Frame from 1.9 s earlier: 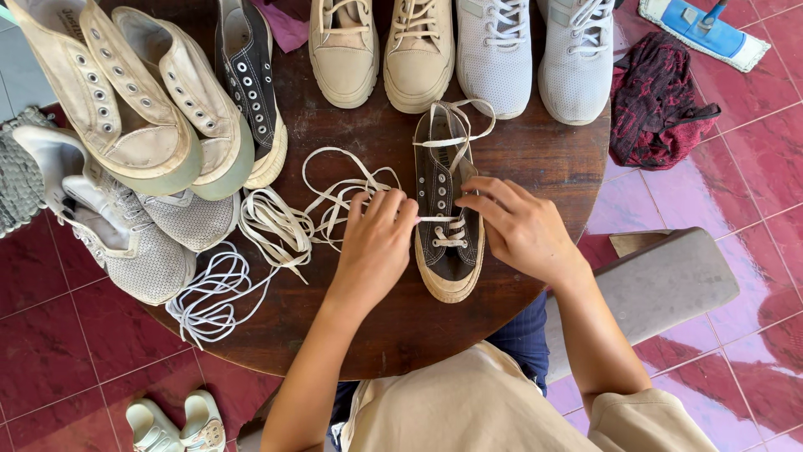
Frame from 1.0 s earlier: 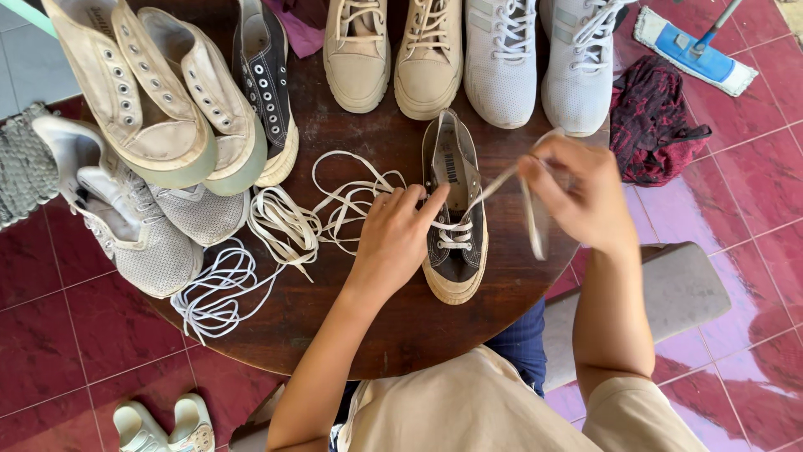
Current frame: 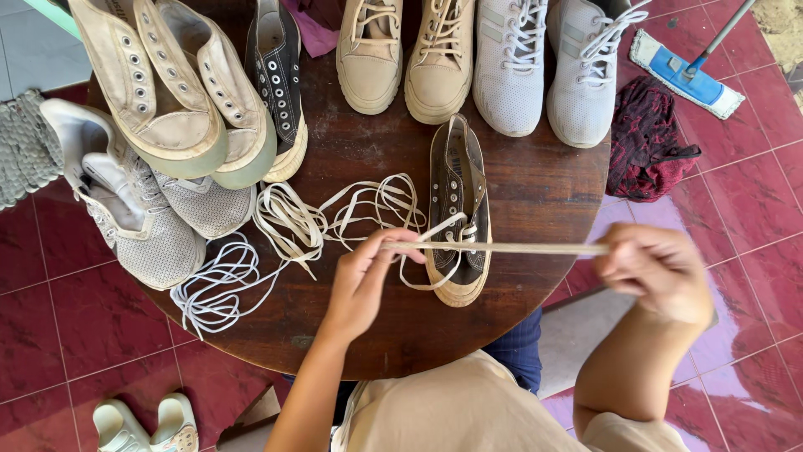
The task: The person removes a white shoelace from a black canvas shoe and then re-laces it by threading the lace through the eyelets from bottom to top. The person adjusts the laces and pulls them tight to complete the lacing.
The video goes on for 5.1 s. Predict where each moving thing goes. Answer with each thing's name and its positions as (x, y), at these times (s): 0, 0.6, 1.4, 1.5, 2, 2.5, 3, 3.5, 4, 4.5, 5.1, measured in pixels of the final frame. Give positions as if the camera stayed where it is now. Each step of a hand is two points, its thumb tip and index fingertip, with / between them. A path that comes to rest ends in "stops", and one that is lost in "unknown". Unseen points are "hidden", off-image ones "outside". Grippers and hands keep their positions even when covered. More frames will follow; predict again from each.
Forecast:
white flat shoelace: (470, 247) (437, 262) (449, 246) (449, 245) (465, 213) (458, 225) (460, 213) (456, 225) (460, 225) stops
left hand: (400, 245)/(421, 237) (423, 224)/(440, 234) (439, 231)/(437, 231) (441, 229)/(439, 228) (454, 216)/(451, 192) (455, 198)/(464, 180) (440, 225)/(441, 211) (446, 228)/(445, 215) (443, 231)/(451, 219) (440, 233)/(452, 219) (455, 223)/(446, 218)
right hand: (615, 242)/(601, 266) (434, 249)/(442, 234) (452, 213)/(459, 211) (455, 218)/(456, 213) (521, 185)/(515, 182) (468, 220)/(456, 202) (490, 138)/(481, 133) (469, 229)/(462, 214) (477, 202)/(472, 196) (468, 207)/(465, 200) (466, 215)/(461, 211)

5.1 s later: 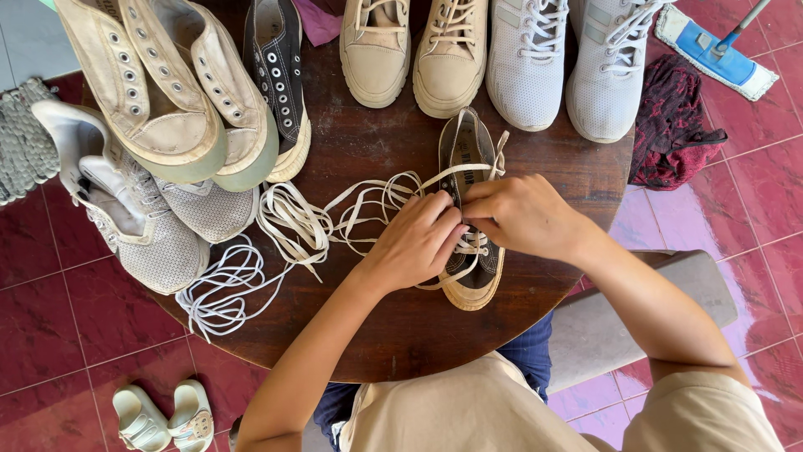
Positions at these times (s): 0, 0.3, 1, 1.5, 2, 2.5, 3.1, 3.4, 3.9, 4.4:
white flat shoelace: (469, 236) (465, 235) (465, 233) (469, 221) (463, 260) (460, 238) (465, 249) (464, 239) stops
left hand: (462, 230)/(453, 224) (457, 229)/(452, 222) (446, 231)/(450, 219) (465, 252)/(447, 242) (443, 274)/(433, 278) (421, 218)/(419, 220) (355, 158)/(354, 150) (443, 219)/(445, 209) (449, 215)/(451, 205) (455, 210)/(445, 198)
right hand: (474, 221)/(469, 216) (475, 218)/(468, 213) (476, 179)/(468, 169) (506, 192)/(499, 185) (470, 269)/(472, 256) (490, 270)/(482, 267) (481, 340)/(478, 334) (484, 219)/(482, 204) (476, 213)/(464, 201) (471, 208)/(470, 202)

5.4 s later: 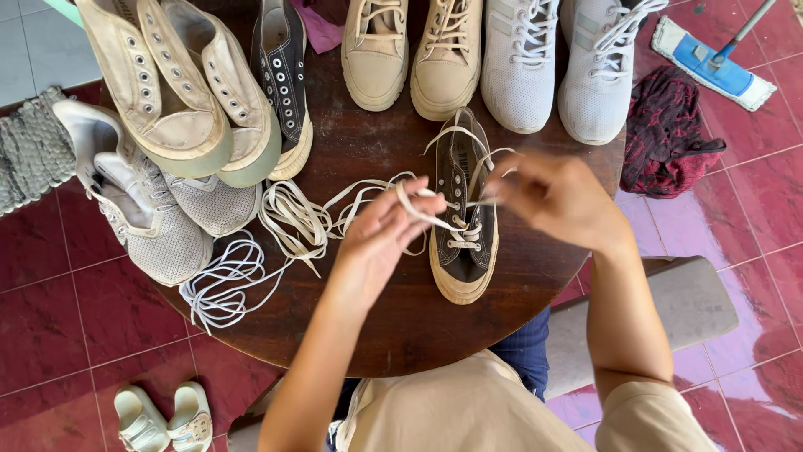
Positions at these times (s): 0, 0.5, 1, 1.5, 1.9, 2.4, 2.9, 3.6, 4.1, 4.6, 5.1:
white flat shoelace: (458, 223) (471, 210) (475, 196) (470, 214) (491, 183) (500, 235) (502, 243) (487, 247) (475, 216) (479, 221) (471, 211)
left hand: (408, 220)/(425, 188) (443, 219)/(459, 209) (438, 219)/(455, 193) (452, 211)/(458, 184) (507, 198)/(509, 184) (454, 275)/(453, 273) (472, 220)/(473, 207) (467, 219)/(470, 212) (351, 150)/(359, 134) (455, 209)/(463, 209) (390, 120)/(393, 117)
right hand: (498, 187)/(497, 179) (545, 116)/(544, 117) (608, 0)/outside (507, 165)/(495, 145) (542, 154)/(544, 136) (649, 134)/(649, 116) (571, 190)/(575, 182) (496, 211)/(496, 203) (544, 200)/(544, 196) (537, 203)/(539, 202) (497, 212)/(497, 195)

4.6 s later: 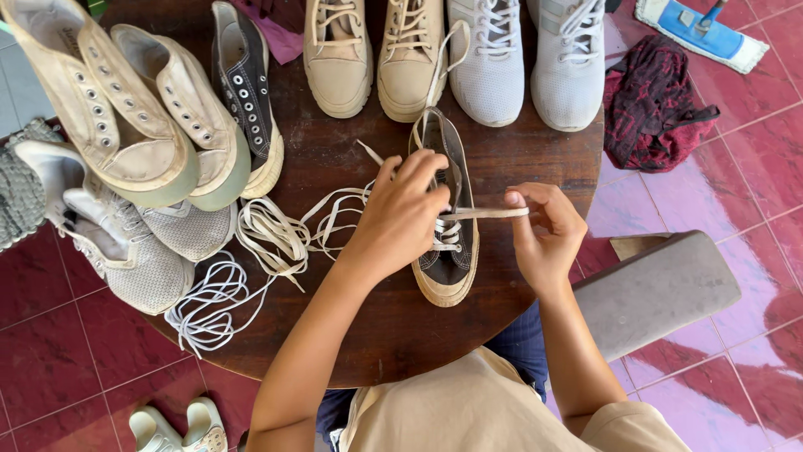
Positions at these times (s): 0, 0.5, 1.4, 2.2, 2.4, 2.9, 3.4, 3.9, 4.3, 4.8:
white flat shoelace: (454, 218) (440, 212) (429, 239) (441, 231) (441, 231) (441, 231) (444, 231) (441, 218) (443, 218) (446, 212)
left hand: (429, 208)/(437, 208) (344, 129)/(346, 126) (341, 144)/(337, 124) (415, 202)/(418, 208) (416, 202)/(419, 206) (421, 201)/(424, 207) (426, 194)/(429, 201) (412, 216)/(422, 228) (402, 194)/(416, 204) (426, 194)/(428, 182)
right hand: (510, 195)/(512, 194) (470, 208)/(467, 192) (450, 272)/(444, 270) (452, 201)/(443, 194) (452, 203)/(442, 194) (449, 204)/(439, 195) (444, 206)/(438, 194) (498, 150)/(495, 145) (492, 153)/(496, 153) (498, 109)/(506, 107)

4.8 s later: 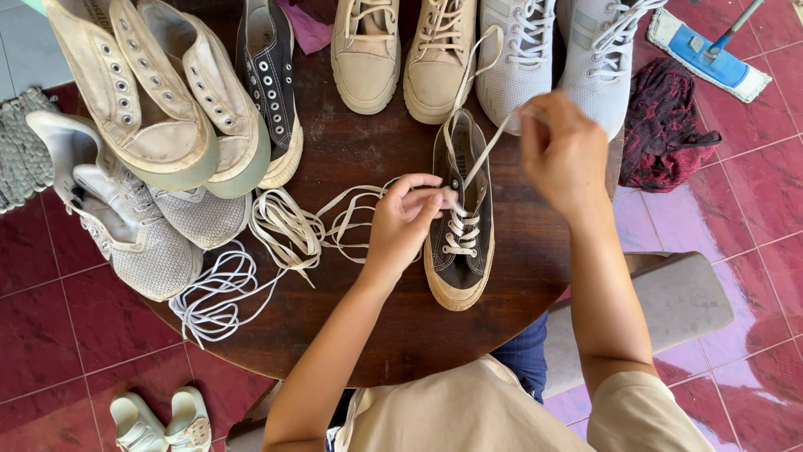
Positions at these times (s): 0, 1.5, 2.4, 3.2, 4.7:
white flat shoelace: (462, 213) (503, 211) (487, 219) (478, 221) (465, 214)
left hand: (443, 194)/(444, 181) (475, 189)/(473, 182) (465, 203)/(464, 195) (459, 211)/(458, 199) (443, 202)/(452, 202)
right hand: (524, 113)/(532, 112) (621, 173)/(606, 163) (509, 204)/(510, 193) (485, 207)/(488, 191) (510, 205)/(505, 195)

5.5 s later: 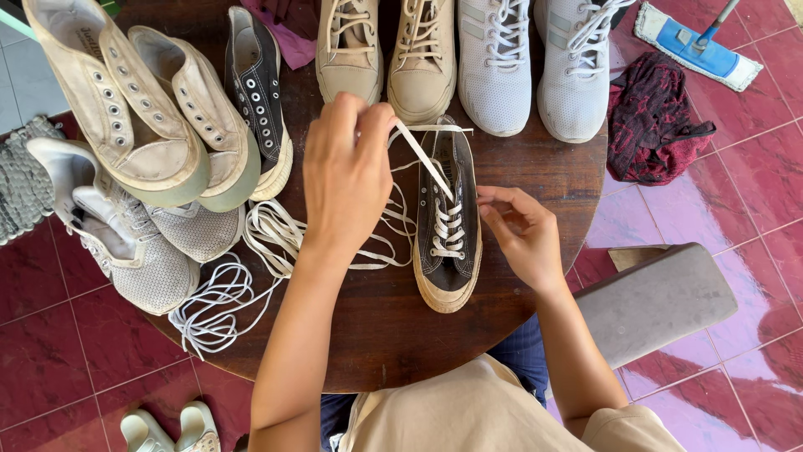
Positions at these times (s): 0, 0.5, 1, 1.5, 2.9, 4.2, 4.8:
white flat shoelace: (445, 207) (451, 209) (445, 219) (429, 235) (446, 226) (450, 207) (448, 214)
left hand: (386, 129)/(387, 125) (445, 152)/(449, 130) (423, 215)/(429, 186) (402, 237)/(411, 227) (437, 200)/(425, 212) (431, 189)/(431, 167) (449, 160)/(448, 176)
right hand: (482, 209)/(479, 186) (478, 175)/(474, 169) (462, 210)/(455, 192) (425, 239)/(417, 204) (453, 200)/(444, 186) (580, 104)/(573, 112) (465, 186)/(466, 179)

